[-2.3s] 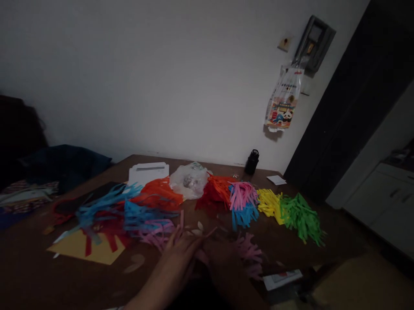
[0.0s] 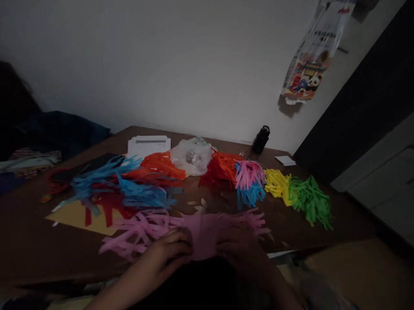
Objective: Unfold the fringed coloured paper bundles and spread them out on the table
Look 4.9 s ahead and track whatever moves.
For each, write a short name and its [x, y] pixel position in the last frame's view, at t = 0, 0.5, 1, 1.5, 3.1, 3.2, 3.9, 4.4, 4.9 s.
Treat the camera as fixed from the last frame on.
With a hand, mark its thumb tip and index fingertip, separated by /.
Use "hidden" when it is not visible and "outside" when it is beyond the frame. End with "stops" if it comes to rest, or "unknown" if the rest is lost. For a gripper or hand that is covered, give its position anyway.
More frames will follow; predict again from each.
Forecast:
pink fringed paper sheet: [203, 234] [208, 233] [209, 232] [217, 229] [207, 219] [208, 221] [201, 224] [204, 222] [190, 223]
left hand: [186, 256]/[195, 261] [189, 259]/[195, 257] [195, 255]/[195, 255] [208, 251]/[205, 258] [198, 245]/[213, 240] unknown
right hand: [221, 252]/[215, 256] [233, 237]/[228, 243] [231, 237]/[230, 244] [232, 237]/[231, 245] [219, 245]/[210, 246] [222, 245]/[212, 245] [211, 224]/[209, 220] [207, 227]/[209, 230] [208, 227]/[210, 232]

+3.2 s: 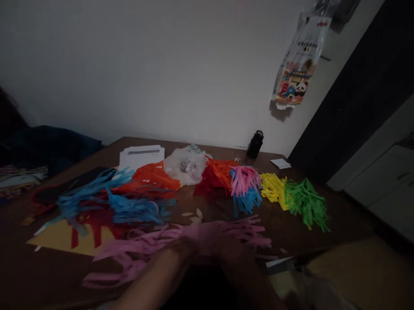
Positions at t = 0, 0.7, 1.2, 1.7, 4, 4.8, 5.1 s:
pink fringed paper sheet: [204, 232] [196, 236] [200, 233] [185, 236] [200, 228] [196, 233] [193, 233]
right hand: [219, 258]/[209, 258] [207, 236]/[205, 231] [204, 239]/[205, 242] [204, 238]/[207, 244] unknown

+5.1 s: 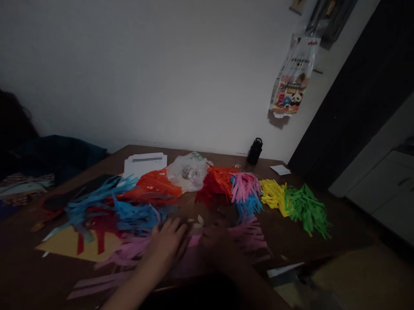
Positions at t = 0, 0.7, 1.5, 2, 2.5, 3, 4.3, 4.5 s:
pink fringed paper sheet: [195, 239] [198, 241] [201, 245] [200, 243] [193, 245] [192, 245] [196, 245] [198, 244]
left hand: [185, 237]/[188, 232] [181, 243]/[187, 244] unknown
right hand: [201, 242]/[203, 248] [216, 241]/[215, 246] [213, 247]/[213, 247] [219, 239]/[217, 240] [200, 245]/[202, 251] [194, 244]/[198, 248] [210, 245]/[210, 248] [215, 239]/[213, 242]

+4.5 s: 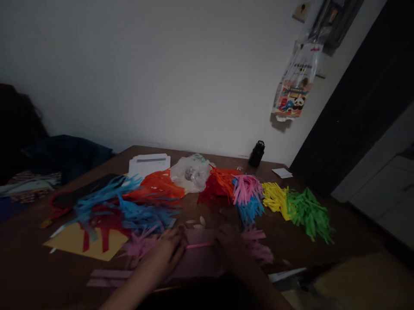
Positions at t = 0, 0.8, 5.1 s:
pink fringed paper sheet: [199, 245] [196, 240] [195, 267]
left hand: [184, 243]/[187, 247] [191, 241]/[196, 238] [191, 264]/[187, 267]
right hand: [216, 241]/[215, 244] [199, 242]/[201, 244] [185, 275]/[185, 253]

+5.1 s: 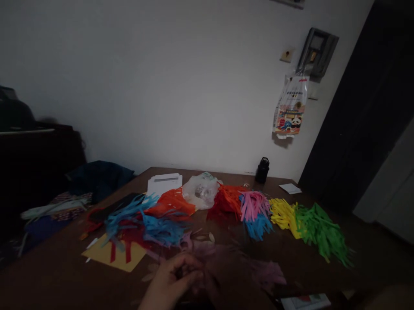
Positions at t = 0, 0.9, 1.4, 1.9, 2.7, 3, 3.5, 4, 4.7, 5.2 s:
pink fringed paper sheet: [207, 271] [204, 279] [177, 249] [157, 226] stops
pink fringed paper sheet: [230, 260] [230, 260] [230, 260] [227, 256] [221, 265] [214, 262] [216, 260] [217, 258] [215, 261] [215, 263]
left hand: [204, 272]/[200, 276] [204, 281]/[196, 299] unknown
right hand: [198, 282]/[198, 262] [194, 294]/[197, 282] [216, 284]/[214, 272] [216, 293]/[215, 282] unknown

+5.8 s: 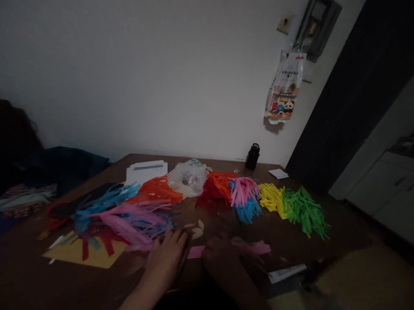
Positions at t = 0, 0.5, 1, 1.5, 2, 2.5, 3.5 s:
pink fringed paper sheet: [197, 252] [197, 255] [200, 253] [198, 261] [193, 259] [197, 261] [201, 260]
left hand: [183, 248]/[189, 242] [189, 254]/[189, 262] [181, 250]/[185, 247] [187, 263]/[193, 268] [187, 258]/[190, 263] [180, 261]/[184, 267] [179, 257]/[186, 252]
right hand: [206, 254]/[208, 261] [202, 253]/[205, 261] [221, 246]/[219, 246] [204, 262]/[206, 264] [191, 256]/[196, 260] [213, 259]/[213, 265] [221, 253]/[219, 254]

